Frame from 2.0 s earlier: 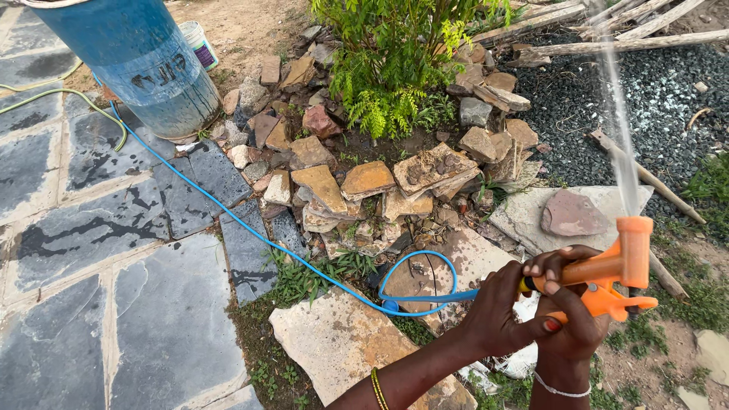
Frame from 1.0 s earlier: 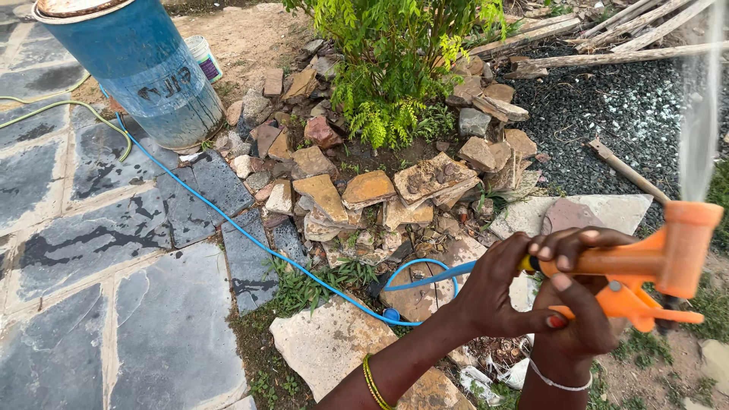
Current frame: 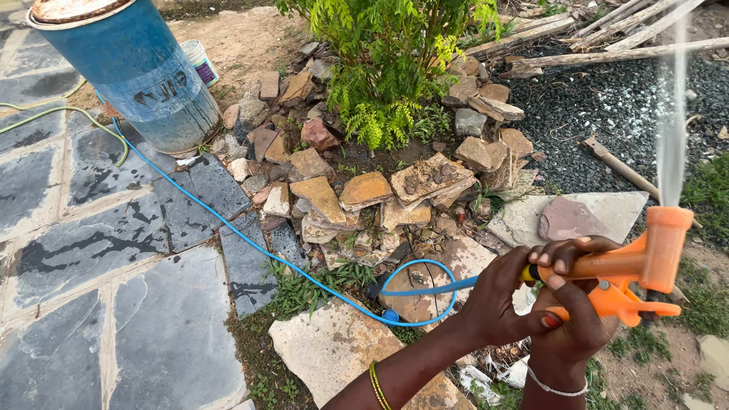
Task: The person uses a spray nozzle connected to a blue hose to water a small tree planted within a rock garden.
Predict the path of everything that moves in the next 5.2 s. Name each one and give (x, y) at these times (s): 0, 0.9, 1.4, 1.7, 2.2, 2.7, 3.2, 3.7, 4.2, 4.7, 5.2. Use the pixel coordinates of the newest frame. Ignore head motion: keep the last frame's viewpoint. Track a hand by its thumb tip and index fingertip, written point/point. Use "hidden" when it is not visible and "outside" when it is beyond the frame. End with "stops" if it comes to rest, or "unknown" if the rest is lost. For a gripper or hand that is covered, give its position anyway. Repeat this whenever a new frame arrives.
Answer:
orange spray nozzle: (629, 269) (557, 258) (534, 254) (555, 264) (591, 279) (580, 278) (612, 294) (620, 295) (602, 290) (606, 292) (605, 285)
blue garden hose: (325, 287) (309, 286) (303, 285) (303, 283) (305, 284) (310, 284) (311, 286) stops
left hand: (559, 323)/(537, 272) (512, 309)/(506, 281) (493, 298)/(498, 280) (502, 304)/(508, 278) (532, 327)/(523, 290) (524, 323)/(525, 289) (543, 333)/(538, 294) (555, 345)/(542, 306) (536, 343)/(526, 296) (540, 347)/(521, 293) (540, 338)/(524, 286)
right hand: (556, 280)/(588, 243) (514, 279)/(526, 243) (498, 273)/(505, 243) (514, 278)/(527, 248) (537, 292)/(559, 257) (533, 293)/(548, 258) (552, 303)/(574, 270) (561, 305)/(581, 275) (544, 307)/(561, 270) (542, 309)/(562, 269) (542, 299)/(560, 263)

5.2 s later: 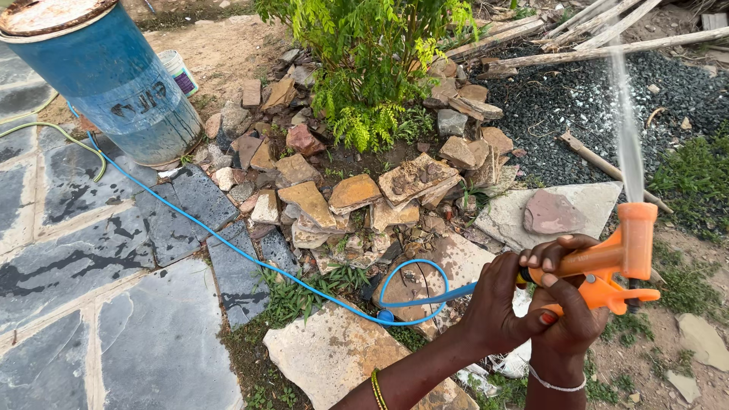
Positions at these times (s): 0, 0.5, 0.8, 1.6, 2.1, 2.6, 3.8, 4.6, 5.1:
orange spray nozzle: (608, 263) (603, 263) (599, 261) (553, 241) (505, 226) (608, 244) (637, 268) (581, 268) (567, 269)
blue garden hose: (319, 292) (317, 294) (316, 296) (309, 296) (307, 293) (340, 305) (379, 307) (379, 299) (372, 296)
left hand: (553, 319)/(529, 271) (548, 319)/(527, 275) (546, 317)/(523, 276) (511, 303)/(508, 256) (472, 290)/(473, 236) (561, 300)/(540, 249) (613, 321)/(583, 285) (571, 318)/(553, 285) (560, 318)/(545, 289)
right hand: (550, 282)/(565, 245) (546, 283)/(559, 246) (544, 282)/(555, 244) (507, 264)/(522, 227) (468, 251)/(475, 217) (563, 264)/(575, 230) (603, 289)/(604, 259) (553, 292)/(553, 266) (543, 295)/(540, 263)

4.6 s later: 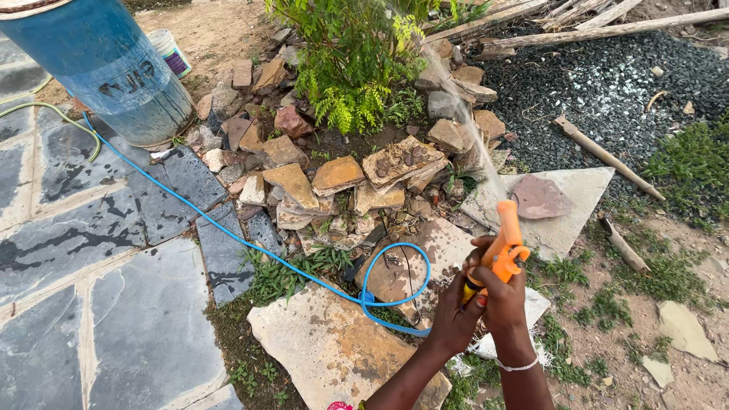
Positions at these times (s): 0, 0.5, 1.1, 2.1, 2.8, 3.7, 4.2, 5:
orange spray nozzle: (502, 247) (494, 248) (485, 237) (505, 195) (437, 174) (439, 198) (422, 200) (497, 195)
blue garden hose: (305, 274) (304, 272) (298, 272) (266, 259) (235, 256) (231, 260) (229, 257) (263, 264)
left hand: (482, 295)/(480, 264) (477, 296)/(477, 269) (470, 286)/(466, 273) (454, 265)/(453, 202) (402, 244)/(409, 211) (398, 259)/(413, 210) (382, 261)/(400, 223) (455, 255)/(455, 217)
right hand: (475, 271)/(478, 245) (470, 274)/(470, 243) (464, 268)/(462, 228) (448, 232)/(471, 170) (372, 217)/(400, 152) (382, 226)/(401, 189) (375, 235)/(391, 200) (445, 231)/(460, 190)

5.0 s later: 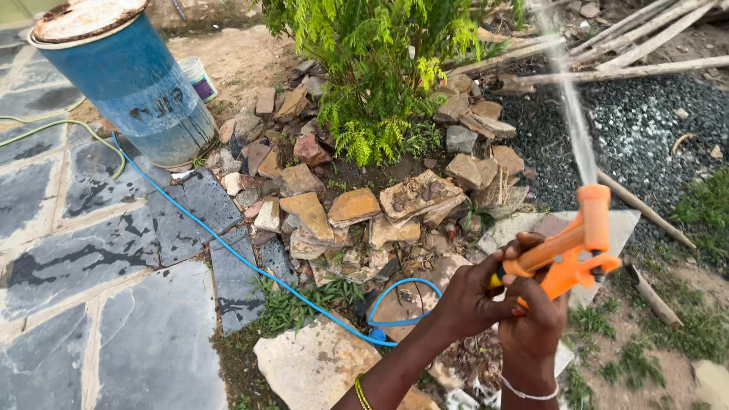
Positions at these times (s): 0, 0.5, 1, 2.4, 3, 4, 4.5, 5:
orange spray nozzle: (569, 245) (660, 210) (673, 189) (711, 195) outside (664, 190) (654, 188) (707, 189)
blue garden hose: (311, 305) (343, 285) (378, 280) (401, 279) (398, 281) (401, 278) (399, 279) (407, 278)
left hand: (524, 308)/(512, 260) (608, 279)/(576, 225) (631, 257)/(593, 209) (657, 265)/(619, 211) (661, 264)/(626, 218) (647, 249)/(602, 219) (636, 243)/(591, 219) (663, 260)/(612, 204)
right hand: (514, 282)/(528, 238) (597, 255)/(608, 201) (621, 235)/(626, 186) (661, 237)/(666, 190) (675, 238)/(687, 197) (629, 223)/(626, 191) (618, 219)/(616, 189) (660, 233)/(657, 190)

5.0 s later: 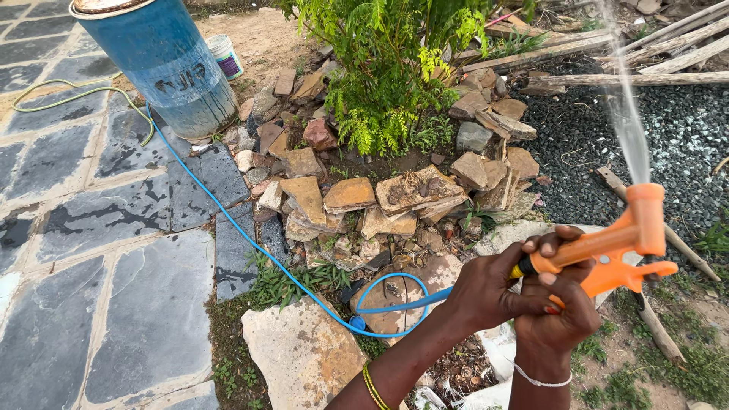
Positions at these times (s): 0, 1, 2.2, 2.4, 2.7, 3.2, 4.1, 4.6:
orange spray nozzle: (613, 244) (613, 230) (455, 256) (422, 269) (402, 287) (397, 298) (440, 346) (407, 316)
blue garden hose: (298, 282) (294, 288) (212, 302) (198, 302) (189, 305) (204, 302) (198, 312) (194, 315)
left hand: (551, 313)/(532, 244) (549, 307)/(531, 232) (399, 318)/(420, 267) (367, 331)/(395, 271) (343, 343)/(379, 293) (345, 350)/(374, 322) (372, 397)/(405, 310) (350, 385)/(383, 303)
right hand: (550, 284)/(560, 236) (545, 277)/(557, 222) (398, 295)/(416, 245) (372, 303)/(390, 257) (358, 317)/(375, 277) (358, 325)/(375, 288) (356, 371)/(387, 316) (335, 361)/(363, 298)

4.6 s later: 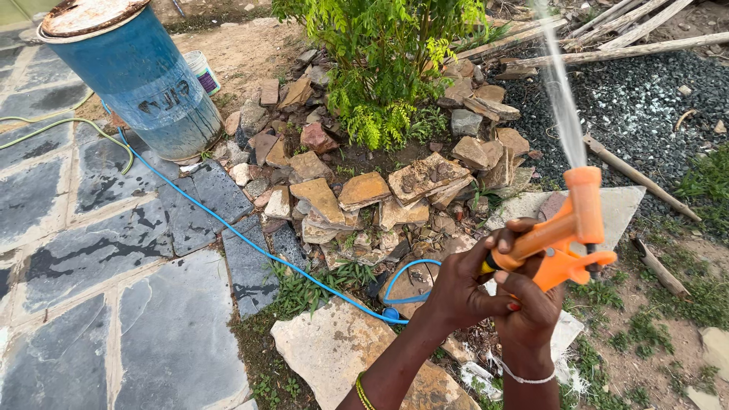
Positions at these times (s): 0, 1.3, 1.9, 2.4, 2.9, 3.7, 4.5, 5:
orange spray nozzle: (560, 233) (522, 204) (507, 206) (489, 206) (479, 212) (474, 220) (457, 225) (460, 223)
blue garden hose: (325, 287) (317, 284) (314, 281) (313, 278) (310, 275) (302, 270) stops
left hand: (517, 307)/(504, 242) (487, 278)/(472, 222) (477, 277)/(466, 230) (466, 261)/(465, 235) (456, 266)/(454, 240) (446, 278)/(448, 241) (441, 274)/(443, 252) (441, 280)/(443, 252)
right hand: (505, 285)/(516, 226) (475, 257)/(483, 203) (462, 257)/(471, 206) (458, 241)/(459, 209) (449, 251)/(447, 218) (443, 260)/(445, 226) (436, 259)/(434, 233) (434, 261)/(433, 234)

